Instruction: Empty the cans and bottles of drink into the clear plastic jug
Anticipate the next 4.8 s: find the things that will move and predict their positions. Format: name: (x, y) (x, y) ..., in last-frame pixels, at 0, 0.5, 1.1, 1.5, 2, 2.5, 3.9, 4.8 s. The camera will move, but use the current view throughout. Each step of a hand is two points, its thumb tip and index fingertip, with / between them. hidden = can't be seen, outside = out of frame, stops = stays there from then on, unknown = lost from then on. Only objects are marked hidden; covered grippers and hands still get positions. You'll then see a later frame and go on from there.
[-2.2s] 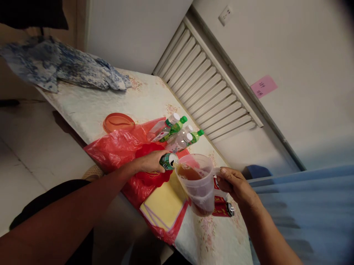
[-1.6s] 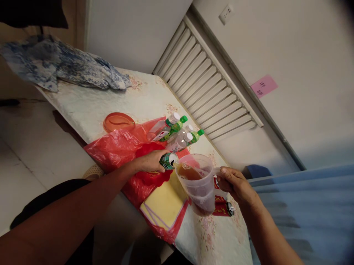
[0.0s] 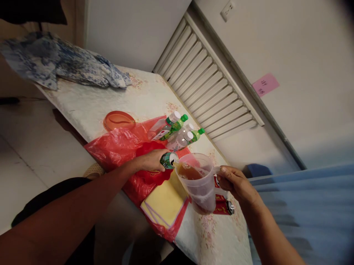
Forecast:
green drink can: (168, 160) (168, 161) (168, 161) (168, 161) (168, 161) (168, 161) (168, 159) (156, 133)
clear plastic jug: (199, 183) (198, 183) (198, 183) (198, 183) (198, 183) (197, 182) (198, 176) (179, 150)
left hand: (163, 169)/(174, 159) (162, 169)/(174, 159) (162, 169)/(174, 160) (163, 169)/(173, 160) (162, 169)/(173, 159) (162, 169)/(173, 160) (163, 168)/(173, 156) (160, 141)/(156, 125)
right hand: (221, 168)/(226, 181) (220, 168)/(226, 181) (220, 168)/(226, 182) (219, 168)/(225, 181) (219, 168)/(225, 182) (218, 168)/(225, 181) (229, 169)/(226, 185) (208, 157)/(202, 169)

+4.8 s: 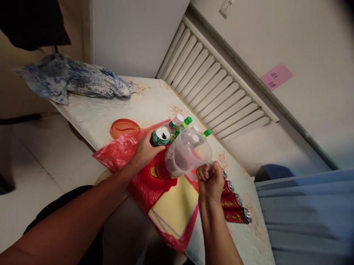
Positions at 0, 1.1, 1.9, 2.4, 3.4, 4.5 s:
green drink can: (159, 138) (147, 150) (182, 210) (206, 241) (216, 244) (248, 244)
left hand: (164, 146)/(160, 130) (154, 158)/(144, 141) (188, 226)/(179, 195) (212, 261)/(202, 218) outside/(210, 227) (188, 198)/(187, 188)

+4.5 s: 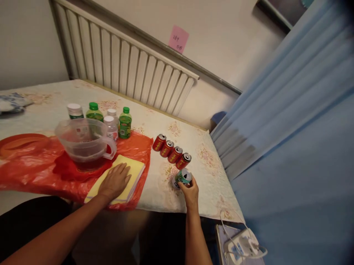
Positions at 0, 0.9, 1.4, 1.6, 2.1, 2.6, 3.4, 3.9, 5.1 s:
green drink can: (184, 177) (192, 171) stops
right hand: (179, 181)/(186, 172) (189, 172)/(195, 167) (188, 171)/(194, 166) (188, 172)/(194, 166) (186, 175)/(192, 169) unknown

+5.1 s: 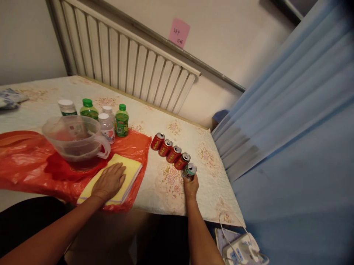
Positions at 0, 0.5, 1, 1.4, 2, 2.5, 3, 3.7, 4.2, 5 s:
green plastic bottle: (122, 122) (122, 122) (122, 122) (122, 122) (122, 122) (122, 122) (122, 121) (140, 142) (134, 169) (132, 178)
green bottle cap: (122, 107) (122, 107) (122, 107) (122, 107) (122, 107) (122, 107) (121, 110) (146, 128) (128, 151) (132, 147)
left hand: (125, 175)/(126, 167) (124, 175)/(126, 168) (124, 175)/(126, 168) (122, 176)/(125, 169) (122, 176)/(126, 170) (124, 177)/(126, 171) (118, 177)/(127, 173) (120, 174)/(119, 158) (120, 185)/(124, 163) (105, 192)/(118, 175)

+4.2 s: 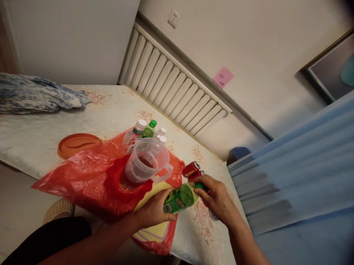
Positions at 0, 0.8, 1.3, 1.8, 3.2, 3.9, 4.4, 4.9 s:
clear plastic jug: (146, 162) (146, 162) (146, 162) (146, 162) (145, 161) (183, 153) (197, 170) (196, 176)
green plastic bottle: (180, 199) (174, 207) (170, 213) (167, 218) (165, 213) (157, 189) (150, 170) (146, 167)
green bottle cap: (200, 187) (207, 184) (181, 191) (164, 196) hidden hidden (158, 198) (158, 198)
left hand: (171, 216)/(175, 191) (165, 225)/(173, 204) (161, 231)/(172, 208) (157, 237)/(169, 215) (146, 235)/(163, 210) (140, 209)/(159, 184) (143, 183)/(150, 166) (141, 179)/(147, 160)
right hand: (196, 187)/(192, 184) (204, 184)/(200, 180) (176, 194)/(176, 191) (163, 198)/(161, 193) (170, 167)/(165, 178) (209, 153)/(212, 166) (230, 160)/(233, 174) (230, 159)/(233, 175)

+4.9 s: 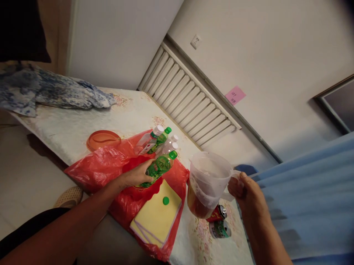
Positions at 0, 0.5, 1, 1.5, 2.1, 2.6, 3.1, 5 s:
right hand: (241, 173)/(242, 189) (235, 168)/(237, 183) (230, 163)/(233, 179) (226, 159)/(231, 173) (226, 156)/(231, 170) (225, 156)/(230, 169) stops

